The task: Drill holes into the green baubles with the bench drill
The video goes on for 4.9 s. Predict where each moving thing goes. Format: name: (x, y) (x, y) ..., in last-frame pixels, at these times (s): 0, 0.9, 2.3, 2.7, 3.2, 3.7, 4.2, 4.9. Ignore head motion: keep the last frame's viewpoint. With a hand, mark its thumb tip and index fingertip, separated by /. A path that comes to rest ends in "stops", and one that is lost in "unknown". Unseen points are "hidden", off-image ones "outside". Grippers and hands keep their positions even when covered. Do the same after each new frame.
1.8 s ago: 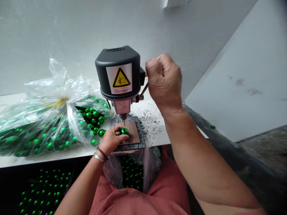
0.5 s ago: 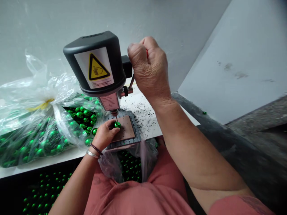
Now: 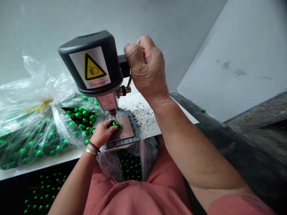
drill feed lever with red knob: (131, 76) (138, 91) (128, 70) (128, 73) (129, 75) (128, 76) (128, 75) (136, 99)
green bauble: (115, 124) (118, 125) (124, 152) hidden hidden hidden hidden hidden
green bauble: (93, 131) (93, 131) hidden (97, 129) (114, 127) (117, 125) stops
left hand: (116, 127)/(117, 121) (120, 129)/(121, 122) (96, 131)/(99, 125) (100, 133)/(99, 124) (115, 130)/(113, 123) (118, 129)/(117, 120) stops
right hand: (129, 40)/(138, 58) (137, 83)/(139, 90) (128, 40)/(124, 57) (128, 37)/(125, 55) (128, 34)/(128, 52) (127, 34)/(128, 53) (126, 36)/(132, 54) (141, 100)/(139, 104)

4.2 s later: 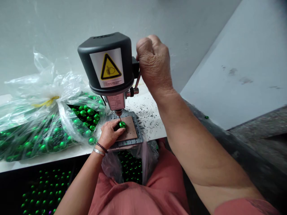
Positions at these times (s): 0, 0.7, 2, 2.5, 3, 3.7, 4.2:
drill feed lever with red knob: (139, 76) (146, 101) (139, 72) (138, 72) (138, 75) (140, 77) (140, 78)
green bauble: (122, 125) (122, 125) (120, 146) hidden hidden hidden hidden
green bauble: hidden hidden hidden (100, 122) (106, 124) (118, 127) (118, 125)
left hand: (123, 129)/(123, 121) (124, 130)/(122, 122) (117, 138)/(116, 128) (100, 125)/(101, 121) (109, 126)/(110, 122) (118, 130)/(117, 123) (118, 128)/(118, 122)
right hand: (141, 39)/(145, 56) (152, 102)/(149, 106) (143, 41)/(138, 58) (144, 39)/(138, 59) (144, 39)/(140, 57) (143, 34)/(149, 54) (143, 34)/(149, 54)

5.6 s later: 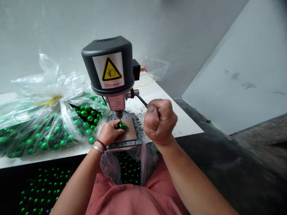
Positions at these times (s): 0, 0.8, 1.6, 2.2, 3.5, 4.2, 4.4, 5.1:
drill feed lever with red knob: (145, 104) (141, 79) (141, 79) (142, 80) (144, 103) (141, 84) (141, 82) (139, 82)
green bauble: (122, 126) (128, 154) hidden hidden hidden hidden hidden hidden
green bauble: hidden hidden (116, 126) (118, 125) (122, 126) (121, 127) (123, 144) hidden
left hand: (123, 130)/(123, 123) (119, 131)/(119, 129) (119, 128)/(116, 124) (121, 128)/(120, 122) (124, 130)/(125, 122) (122, 131)/(121, 122) (121, 145)/(121, 132) (98, 115)/(90, 107)
right hand: (150, 111)/(148, 112) (146, 48)/(151, 64) (146, 43)/(150, 62) (142, 43)/(153, 61) (150, 110)/(147, 110) (155, 61)/(148, 78) (150, 50)/(147, 72) (151, 50)/(146, 71)

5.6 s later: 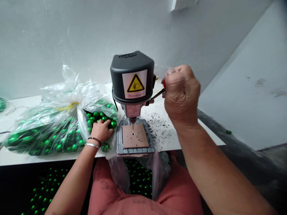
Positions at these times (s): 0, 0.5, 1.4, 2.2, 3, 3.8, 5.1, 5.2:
drill feed lever with red knob: (160, 93) (160, 93) (165, 94) (165, 98) (163, 113) (160, 97) stops
green bauble: hidden hidden (130, 132) (134, 132) (134, 132) (133, 137) hidden hidden
green bauble: hidden hidden (123, 142) hidden hidden hidden (124, 131) (125, 130)
left hand: (112, 128)/(110, 120) (105, 123)/(103, 114) (134, 133)/(132, 129) (136, 135)/(135, 129) (136, 135)/(135, 130) (136, 142)/(134, 137) (128, 133)/(125, 126) (129, 132)/(127, 128)
right hand: (174, 67)/(166, 84) (174, 68)/(166, 84) (174, 69)/(172, 87) (172, 80)/(172, 91) (164, 119)/(165, 119) (168, 76)/(167, 86) (165, 80)/(170, 88) (163, 80)/(170, 89)

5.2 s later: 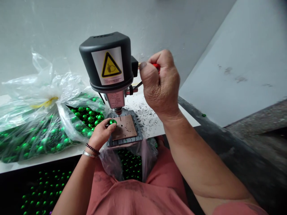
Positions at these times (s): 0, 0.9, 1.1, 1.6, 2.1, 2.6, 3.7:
drill feed lever with red knob: (141, 83) (142, 84) (142, 88) (145, 99) (144, 100) (141, 83) (142, 84)
green bauble: (113, 123) (123, 123) (122, 123) (123, 124) (122, 124) (120, 127) hidden
left hand: (116, 124)/(116, 121) (125, 126)/(123, 119) (125, 127)/(124, 120) (124, 127)/(123, 119) (125, 127)/(123, 120) (122, 130)/(121, 123) (99, 115)/(99, 118)
right hand: (141, 63)/(149, 72) (143, 65)/(148, 74) (148, 77)/(149, 85) (147, 102)/(147, 104) (145, 110)/(146, 108) (144, 57)/(145, 69) (145, 65)/(147, 72)

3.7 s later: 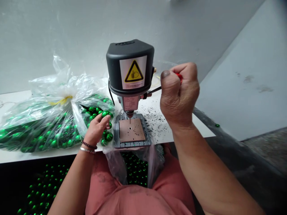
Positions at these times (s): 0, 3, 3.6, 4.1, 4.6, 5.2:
drill feed lever with red knob: (159, 89) hidden (151, 92) stops
green bauble: (108, 124) hidden (135, 207) (127, 209) (123, 213) (123, 210)
green bauble: hidden hidden outside outside (148, 213) (139, 210)
left hand: (110, 116)/(110, 119) (127, 188)/(130, 187) outside/(135, 195) outside/(129, 193) outside/(126, 194) outside/(127, 198)
right hand: (167, 71)/(167, 79) (133, 182)/(135, 180) outside/(131, 196) outside/(124, 201) outside/(137, 193) outside/(133, 197)

